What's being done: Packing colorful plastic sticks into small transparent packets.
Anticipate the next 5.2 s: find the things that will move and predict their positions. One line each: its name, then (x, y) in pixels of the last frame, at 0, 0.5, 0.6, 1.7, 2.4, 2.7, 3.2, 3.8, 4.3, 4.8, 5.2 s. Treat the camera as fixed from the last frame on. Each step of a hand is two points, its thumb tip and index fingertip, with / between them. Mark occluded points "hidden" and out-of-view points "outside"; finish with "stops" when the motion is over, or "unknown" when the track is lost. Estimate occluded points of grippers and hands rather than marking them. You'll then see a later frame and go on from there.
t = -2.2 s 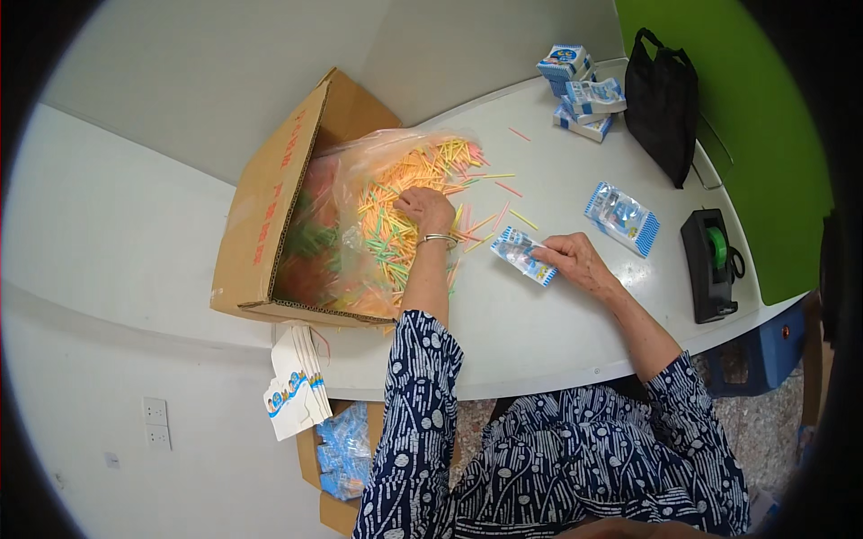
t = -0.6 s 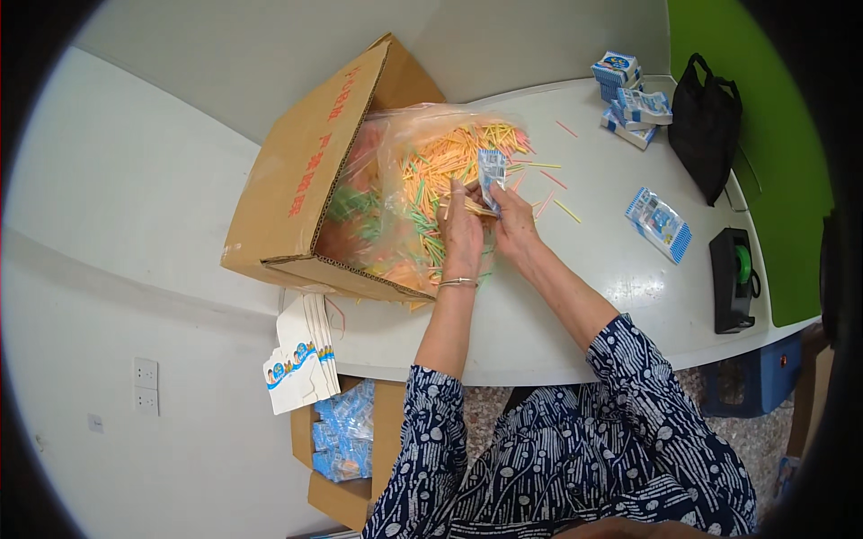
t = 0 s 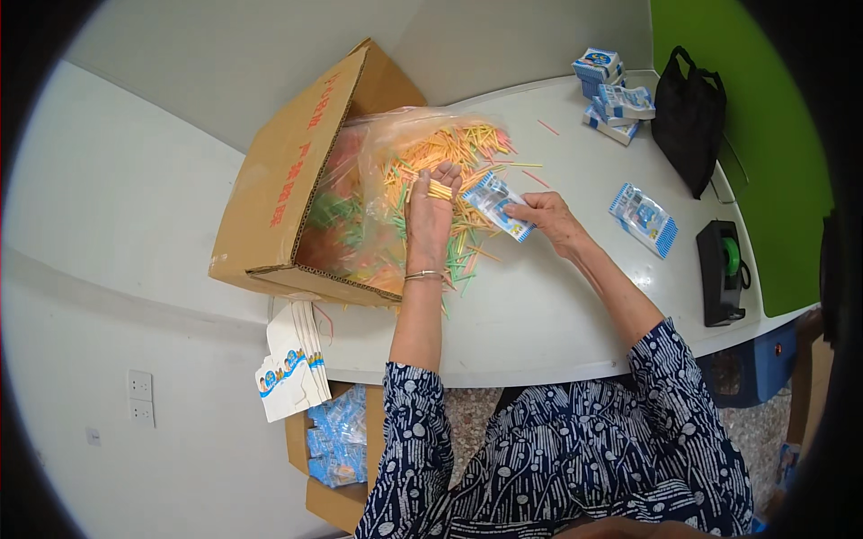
clear packet with blue striped ends: (499, 206) (506, 223) (508, 224) (513, 223) (508, 221) (521, 226) (520, 234) (527, 238) (524, 238) (542, 231) (545, 230)
bunch of orange and yellow sticks: (440, 190) (463, 185) (469, 187) (516, 224) (514, 227) (528, 229) (526, 239) (532, 242) (531, 242) (548, 235) (550, 236)
single yellow-orange plastic stick: hidden hidden hidden hidden hidden hidden hidden hidden hidden (495, 256) (497, 235)
left hand: (422, 169)/(440, 165) (454, 165)/(472, 166) (462, 169)/(481, 169) (462, 188)/(463, 179) (495, 205)/(495, 190) (515, 220)/(507, 189) (519, 226)/(512, 200) (529, 229)/(523, 205) (521, 229)/(516, 208) (505, 235)/(503, 219) (489, 258)/(498, 243)
right hand: (507, 207)/(508, 217) (515, 225)/(508, 232) (517, 226)/(510, 232) (522, 222)/(513, 228) (521, 223)/(511, 225) (522, 241)/(517, 241) (525, 248)/(519, 249) (528, 258)/(521, 254) (528, 253)/(523, 255) (544, 247)/(541, 248) (548, 242)/(549, 254)

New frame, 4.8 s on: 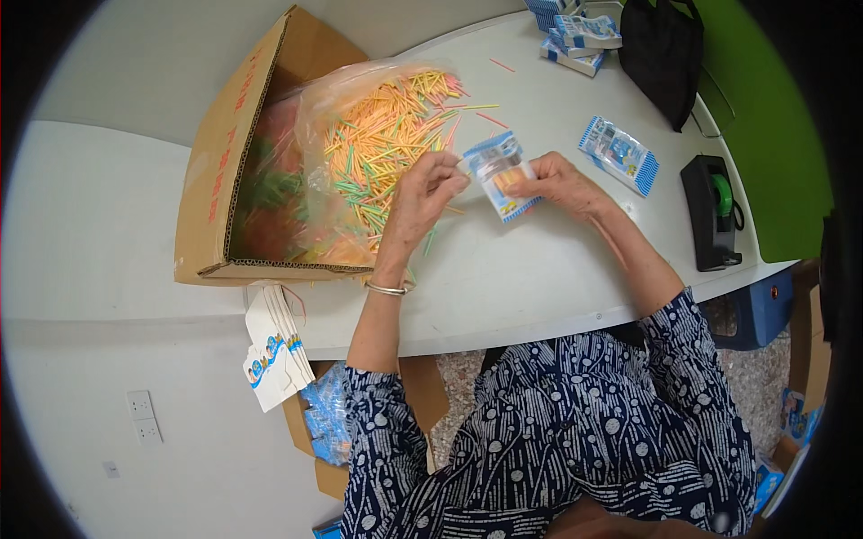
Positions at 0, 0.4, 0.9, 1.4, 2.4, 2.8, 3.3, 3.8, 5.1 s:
clear packet with blue striped ends: (502, 177) (505, 176) (497, 202) (500, 203) (511, 244) stops
bunch of orange and yellow sticks: (508, 181) (510, 181) (504, 204) (504, 206) (511, 245) stops
single yellow-orange plastic stick: (453, 210) (449, 188) (443, 151) (470, 187) hidden hidden hidden hidden hidden
clear packet with blue striped ends: (618, 155) (618, 155) (618, 155) (618, 155) (602, 144) (528, 180) (504, 195) stops
left hand: (461, 186)/(457, 168) (448, 212)/(457, 195) (422, 145)/(418, 129) (470, 191)/(470, 178) (511, 187)/(500, 173) (507, 167)/(504, 155) (494, 184)/(494, 181) (387, 145)/(378, 138) (364, 117)/(355, 120)
right hand: (507, 194)/(505, 195) (511, 188)/(514, 201) (506, 213)/(511, 222) (506, 213)/(507, 223) (615, 137)/(616, 133) (543, 178)/(541, 164) (517, 192)/(525, 199) stops

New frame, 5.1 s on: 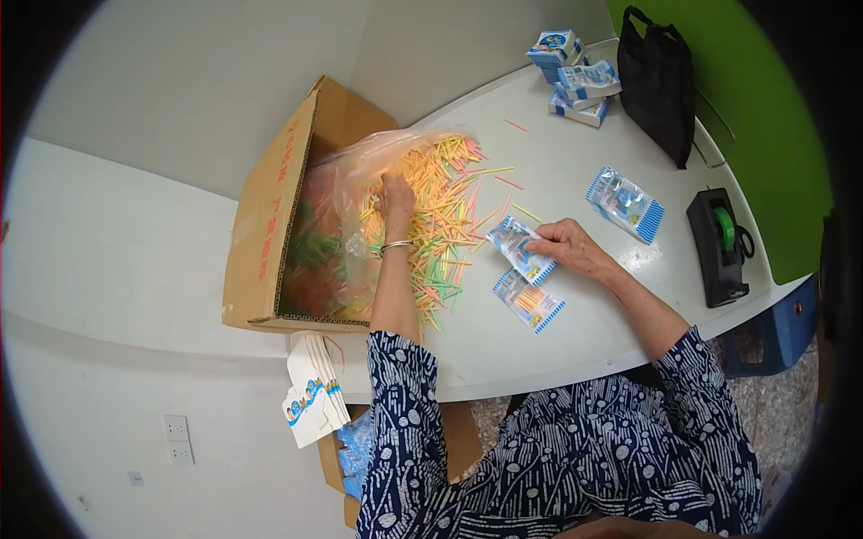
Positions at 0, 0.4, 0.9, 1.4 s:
right hand: (532, 247)/(549, 258) (528, 235)/(531, 247) stops

